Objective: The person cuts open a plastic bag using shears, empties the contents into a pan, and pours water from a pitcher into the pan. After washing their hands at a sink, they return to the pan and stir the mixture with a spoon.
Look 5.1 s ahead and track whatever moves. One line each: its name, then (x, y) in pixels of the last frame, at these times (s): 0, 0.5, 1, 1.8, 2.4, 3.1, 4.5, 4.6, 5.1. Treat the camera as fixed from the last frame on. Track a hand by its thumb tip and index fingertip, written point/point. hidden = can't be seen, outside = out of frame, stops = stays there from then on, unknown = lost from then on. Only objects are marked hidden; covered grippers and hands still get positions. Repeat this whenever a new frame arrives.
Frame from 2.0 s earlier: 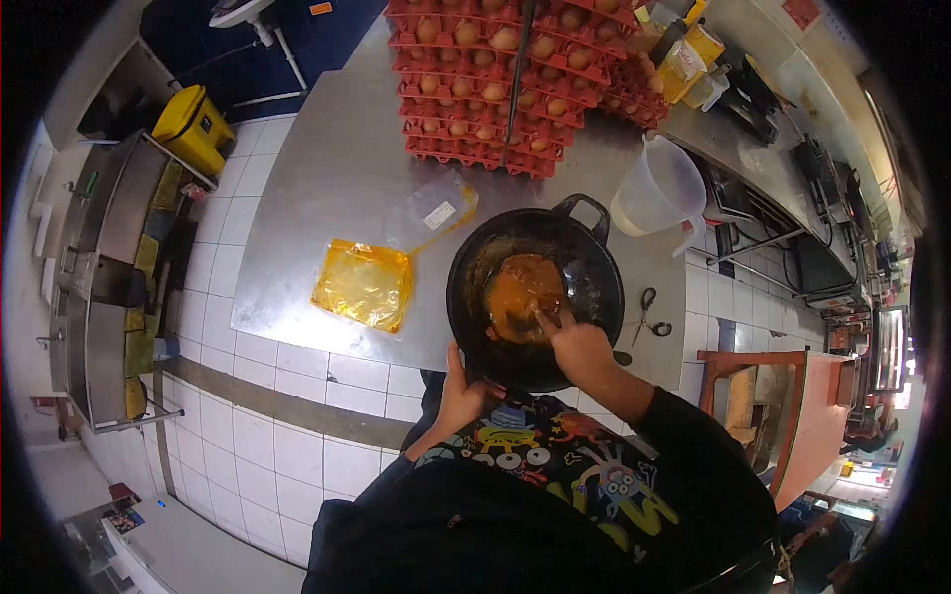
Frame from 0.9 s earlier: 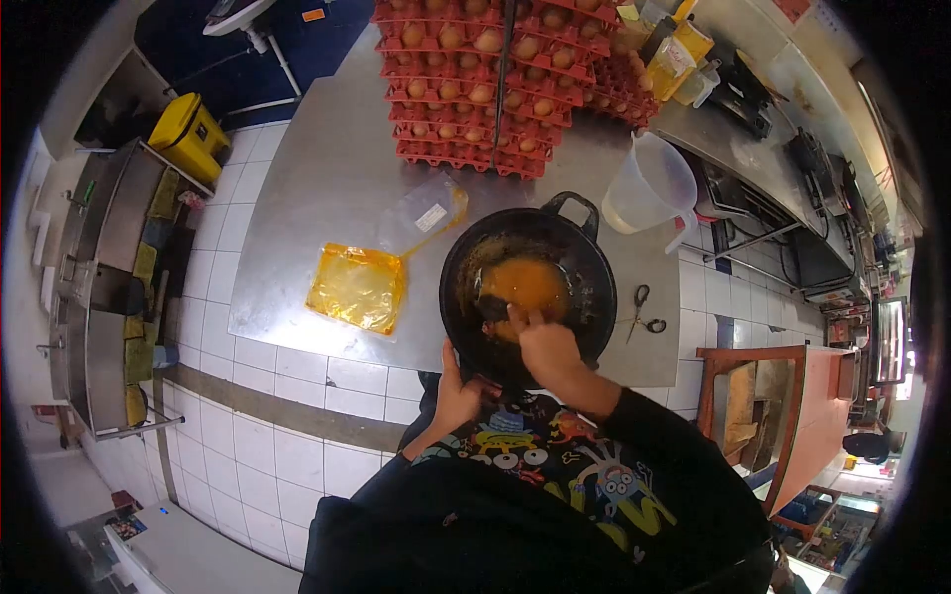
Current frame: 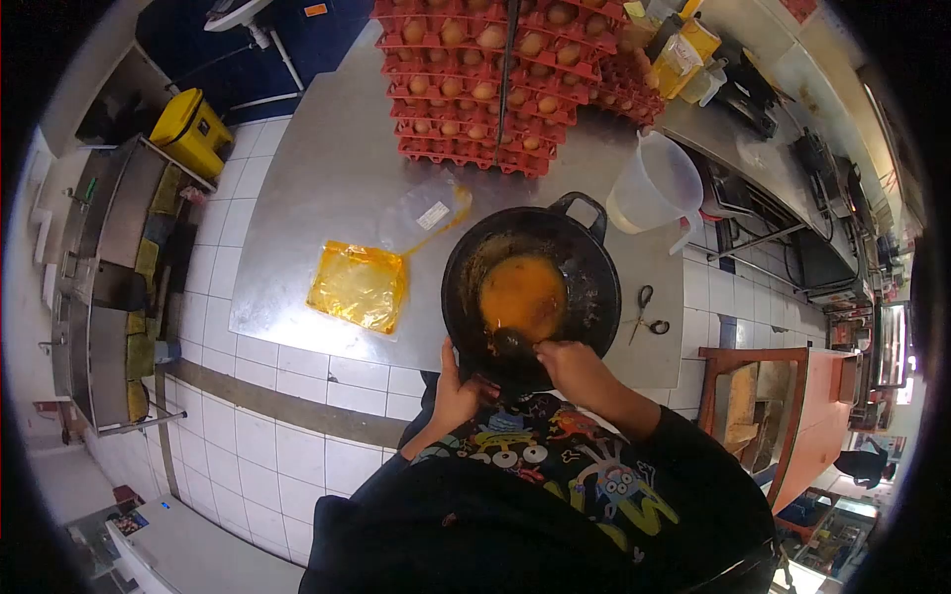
metal spoon: (525, 347) (515, 340) (550, 320) (534, 336) (528, 332) (506, 346) (519, 324) (515, 318) (505, 328)
right hand: (544, 358)/(537, 350) (536, 349)/(529, 340) (580, 347)/(560, 321) (571, 354)/(547, 330) (558, 349)/(537, 329) (542, 378)/(517, 349) (543, 360)/(528, 327) (546, 347)/(529, 316) (535, 357)/(514, 332)

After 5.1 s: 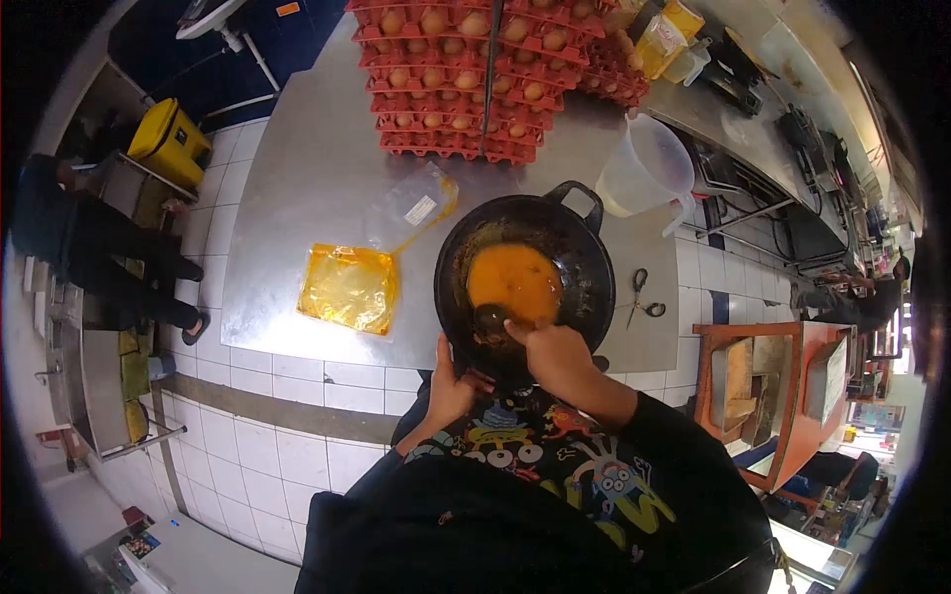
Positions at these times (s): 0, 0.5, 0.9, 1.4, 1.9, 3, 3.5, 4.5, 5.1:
metal spoon: (502, 322) (513, 330) (514, 298) (515, 296) (507, 312) (523, 315) (515, 313) (501, 311) (529, 322)
right hand: (535, 350)/(512, 325) (542, 343)/(525, 333) (536, 308)/(520, 293) (537, 306)/(525, 298) (532, 326)/(520, 316) (546, 320)/(525, 298) (540, 319)/(523, 311) (527, 340)/(511, 310) (553, 341)/(535, 311)

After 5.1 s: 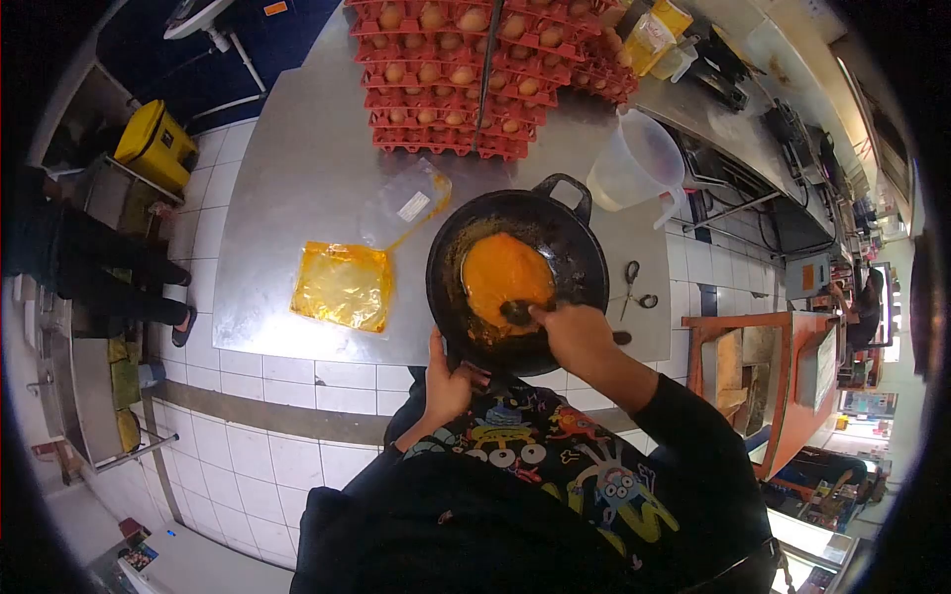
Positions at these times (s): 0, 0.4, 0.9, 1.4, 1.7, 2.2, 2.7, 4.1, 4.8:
metal spoon: (528, 315) (503, 305) (506, 319) (498, 321) (509, 308) (493, 319) (514, 336) (529, 325) (511, 330)
right hand: (551, 332)/(532, 303) (527, 340)/(516, 305) (536, 345)/(515, 322) (523, 353)/(509, 330) (535, 321)/(523, 309) (517, 322)/(507, 317) (532, 340)/(525, 337) (546, 332)/(538, 326) (534, 343)/(523, 336)

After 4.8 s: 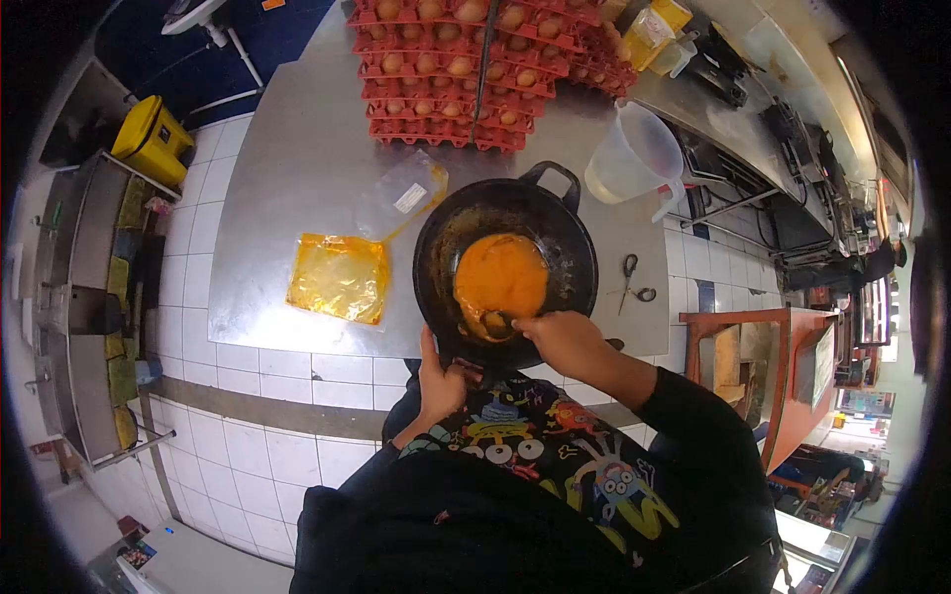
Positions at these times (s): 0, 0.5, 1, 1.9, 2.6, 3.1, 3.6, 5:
metal spoon: (508, 322) (511, 313) (486, 306) (489, 304) (544, 302) (516, 323) (506, 299) (501, 302)
right hand: (532, 335)/(520, 328) (531, 320)/(521, 310) (513, 328)/(497, 310) (509, 319)/(501, 310) (568, 321)/(553, 296) (547, 348)/(531, 320) (525, 306)/(512, 297) (522, 318)/(514, 305)

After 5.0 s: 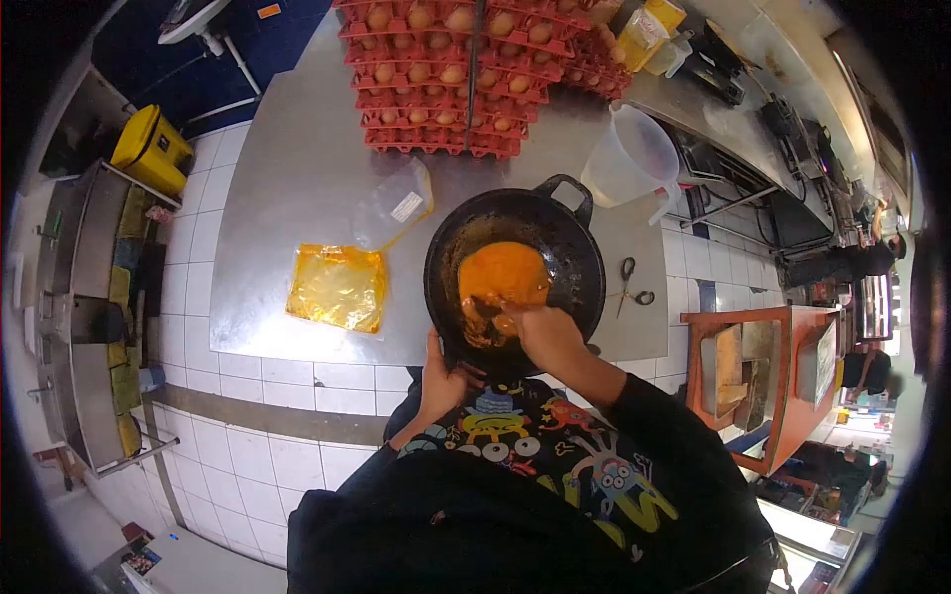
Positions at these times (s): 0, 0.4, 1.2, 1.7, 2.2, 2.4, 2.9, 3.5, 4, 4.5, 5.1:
metal spoon: (498, 309) (508, 307) (524, 331) (510, 304) (506, 308) (522, 325) (517, 323) (506, 335) (488, 307) (489, 292) (494, 301)
right hand: (519, 325)/(511, 312) (538, 329)/(521, 305) (550, 350)/(548, 337) (537, 313)/(522, 299) (531, 315)/(529, 310) (548, 326)/(549, 325) (533, 328)/(530, 325) (532, 351)/(522, 335) (512, 323)/(505, 308) (513, 312)/(503, 287) (516, 331)/(509, 298)

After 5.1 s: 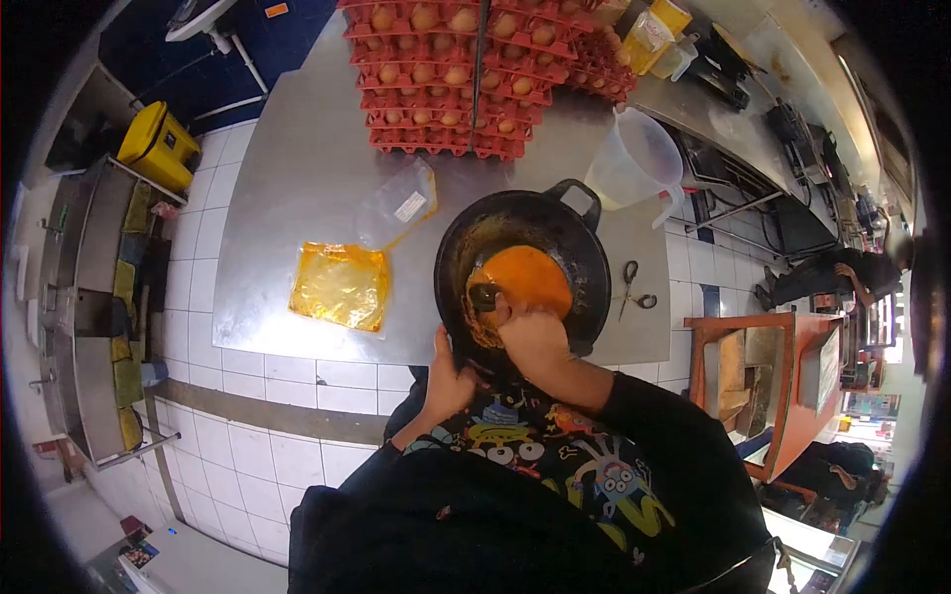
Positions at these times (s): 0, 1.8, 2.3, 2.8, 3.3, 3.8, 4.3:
black wok: (522, 281) hidden hidden (495, 277) (509, 279) (518, 264) (521, 261)
metal spoon: (495, 301) hidden hidden hidden (549, 264) (531, 285) (506, 306)

